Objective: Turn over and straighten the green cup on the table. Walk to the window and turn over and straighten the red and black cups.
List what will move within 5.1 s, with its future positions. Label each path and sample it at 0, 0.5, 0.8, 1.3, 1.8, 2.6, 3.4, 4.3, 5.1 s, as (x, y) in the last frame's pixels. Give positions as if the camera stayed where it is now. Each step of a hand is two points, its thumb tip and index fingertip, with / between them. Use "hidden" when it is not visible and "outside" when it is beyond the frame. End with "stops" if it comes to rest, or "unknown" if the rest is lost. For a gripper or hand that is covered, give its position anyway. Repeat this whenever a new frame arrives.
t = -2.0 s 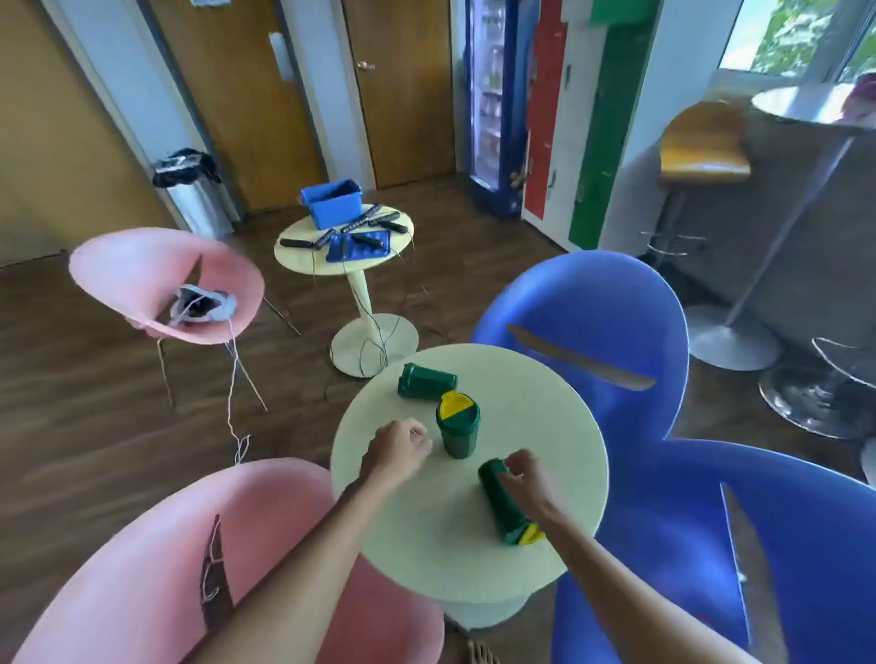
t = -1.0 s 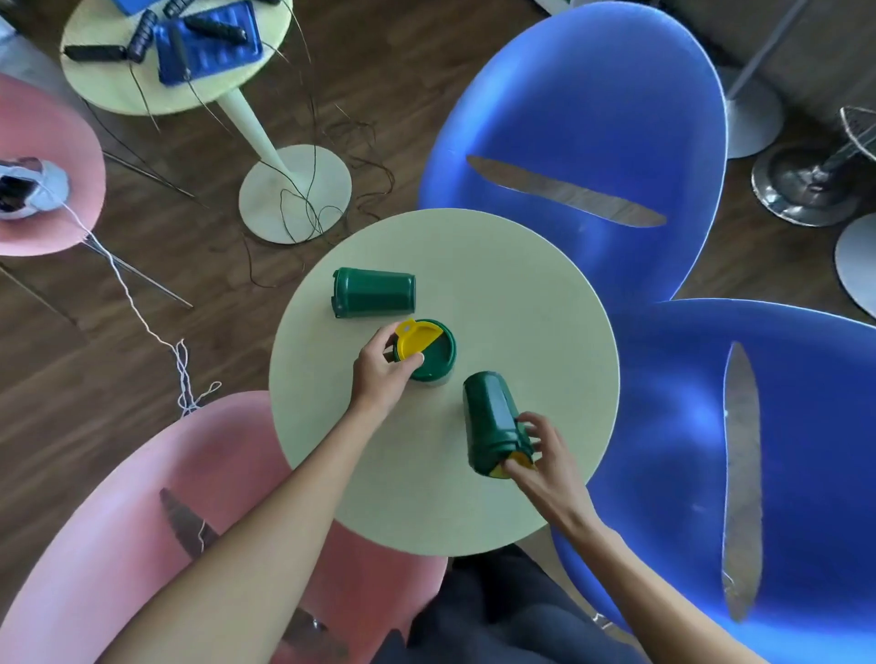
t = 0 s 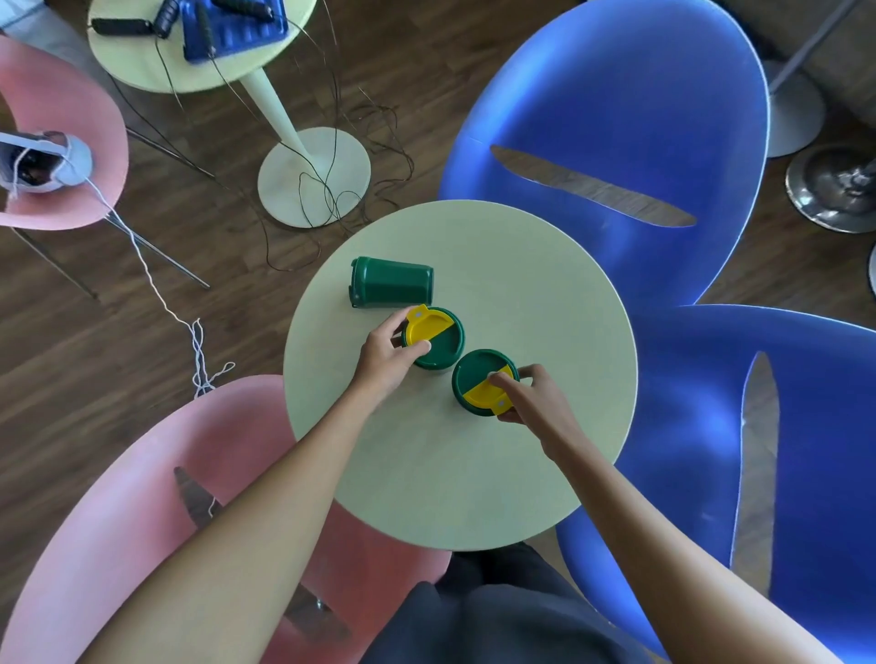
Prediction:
green cup with yellow lid flap: (434, 337) (434, 339) (432, 339) (433, 340) (432, 338) (425, 350) (422, 351) (422, 351) hidden
green cup with yellow lid flap: (391, 283) (391, 283) (391, 283) (389, 290) (440, 276) (473, 306) (478, 316) (478, 316) hidden
left hand: (428, 346)/(420, 310) (428, 349)/(422, 312) (432, 349)/(426, 312) (427, 350)/(420, 312) (428, 350)/(419, 316) (422, 357)/(410, 323) (406, 339)/(398, 323) outside unknown
right hand: (489, 375)/(507, 375) (487, 363)/(514, 370) (431, 270)/(440, 256) (389, 290)/(353, 263) (444, 292)/(453, 284) (477, 307)/(474, 280) (516, 300)/(516, 279) outside unknown

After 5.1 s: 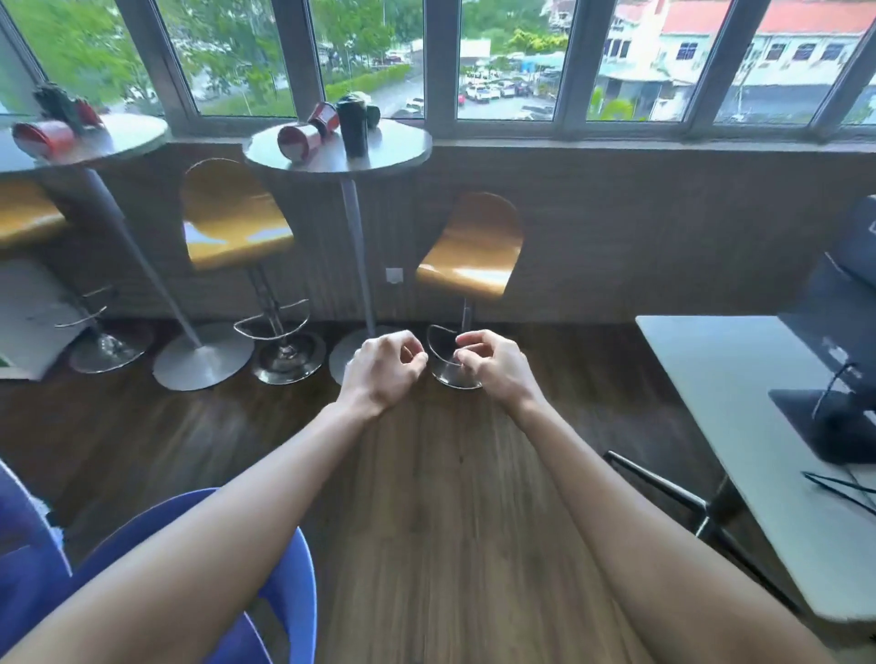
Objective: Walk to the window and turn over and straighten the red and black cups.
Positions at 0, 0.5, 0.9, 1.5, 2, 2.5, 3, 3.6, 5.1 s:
red cup with white lid flap: (300, 141) (300, 141) (300, 141) (303, 139) (311, 124) stops
left hand: (427, 357)/(424, 363) (365, 189)/(364, 193) (329, 138)/(322, 133) (313, 144)/(286, 126) (321, 108)/(299, 92) (324, 113)/(292, 90) (322, 138)/(306, 122) (322, 131)/(305, 119) (317, 110)/(309, 94)
right hand: (459, 353)/(454, 344) (403, 182)/(399, 176) (371, 117)/(372, 110) (347, 119)/(350, 103) (348, 121)/(348, 101) (349, 128)/(362, 97) (334, 132)/(355, 118) (332, 136)/(355, 119) (339, 99)/(342, 101)

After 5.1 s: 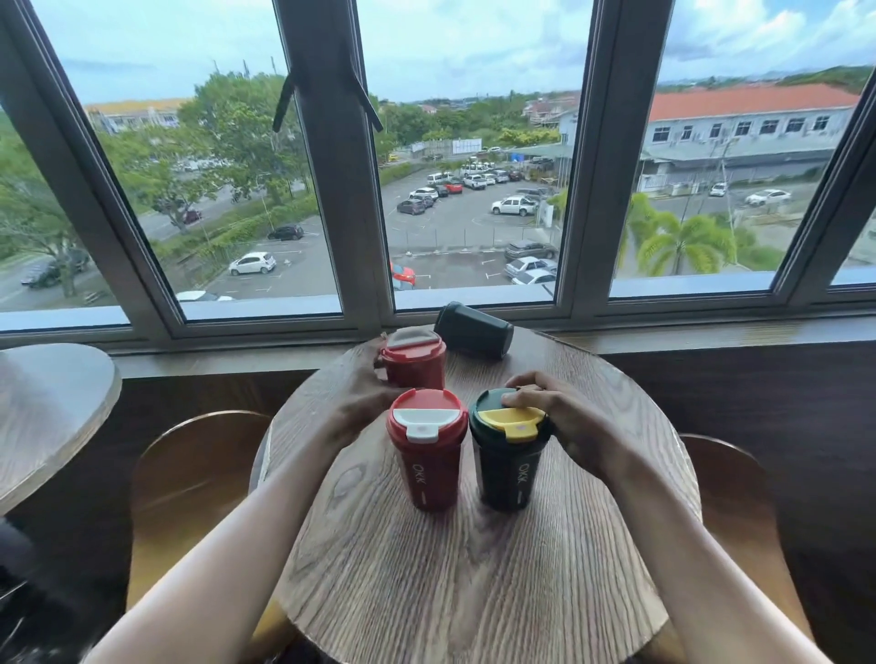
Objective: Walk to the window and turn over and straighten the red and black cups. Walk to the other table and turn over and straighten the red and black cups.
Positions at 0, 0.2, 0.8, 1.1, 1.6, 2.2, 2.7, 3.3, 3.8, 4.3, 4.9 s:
red cup with white lid flap: (413, 363) (415, 364) (425, 367) (426, 368) (424, 376) (422, 378) (422, 373) (425, 369) (425, 368) (426, 375) (426, 375)
black cup with yellow lid flap: (474, 331) (474, 331) (474, 331) (474, 331) (473, 334) (473, 339) (498, 353) (500, 365) stops
left hand: (427, 397)/(398, 346) (421, 390)/(409, 349) (425, 366)/(427, 355) (426, 367)/(428, 350) (420, 372)/(421, 353) (419, 370)/(420, 355) (422, 368)/(424, 350) (426, 368)/(428, 351) (426, 366)/(430, 350) (364, 336)/(369, 339) (26, 414)/(39, 415)
right hand: (503, 403)/(499, 392) (502, 402)/(500, 392) (501, 403)/(500, 393) (500, 371)/(503, 383) (447, 300)/(457, 293) (448, 341)/(460, 299) (490, 330)/(508, 314) (489, 353)/(500, 343) (488, 362)/(499, 354) (463, 307)/(472, 289) (91, 365)/(100, 356)

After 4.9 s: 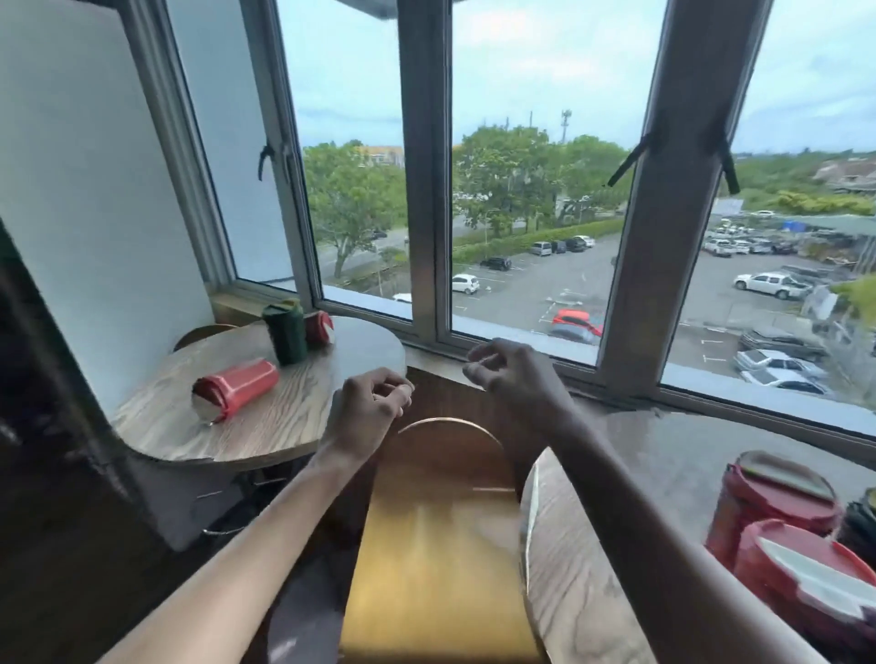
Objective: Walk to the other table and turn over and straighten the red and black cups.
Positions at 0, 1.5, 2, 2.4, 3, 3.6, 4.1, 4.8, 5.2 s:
red cup with white lid flap: (235, 389) (235, 389) (234, 393) (258, 361) (283, 362) stops
red cup with white lid flap: (318, 330) (318, 330) hidden hidden hidden (297, 335) (285, 340) (260, 347) (262, 348)
left hand: (407, 390)/(415, 394) (259, 310)/(268, 309) (272, 308)/(287, 311) (274, 310)/(284, 312) (274, 302)/(286, 313) (266, 330)/(281, 324) (269, 336)/(269, 330) (230, 354)/(233, 328) (221, 351)/(243, 323)
right hand: (465, 369)/(466, 361) (229, 354)/(227, 352) (197, 399)/(225, 369) (236, 338)/(247, 342) (265, 330)/(282, 340) stops

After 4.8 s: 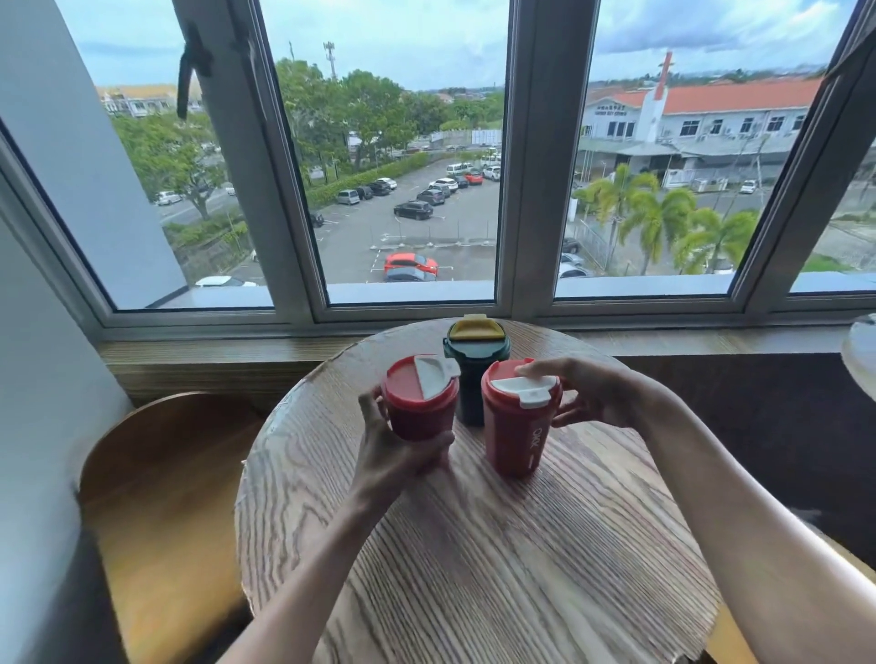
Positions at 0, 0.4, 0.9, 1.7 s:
red cup with white lid flap: (420, 408) (421, 408) (435, 412) (444, 414)
left hand: (452, 444)/(397, 395) (440, 446)/(396, 380) (449, 453)/(413, 400) (456, 454)/(424, 404)
right hand: (519, 375)/(514, 384) (521, 374)/(517, 383) (519, 468)/(535, 410) (504, 461)/(536, 408)

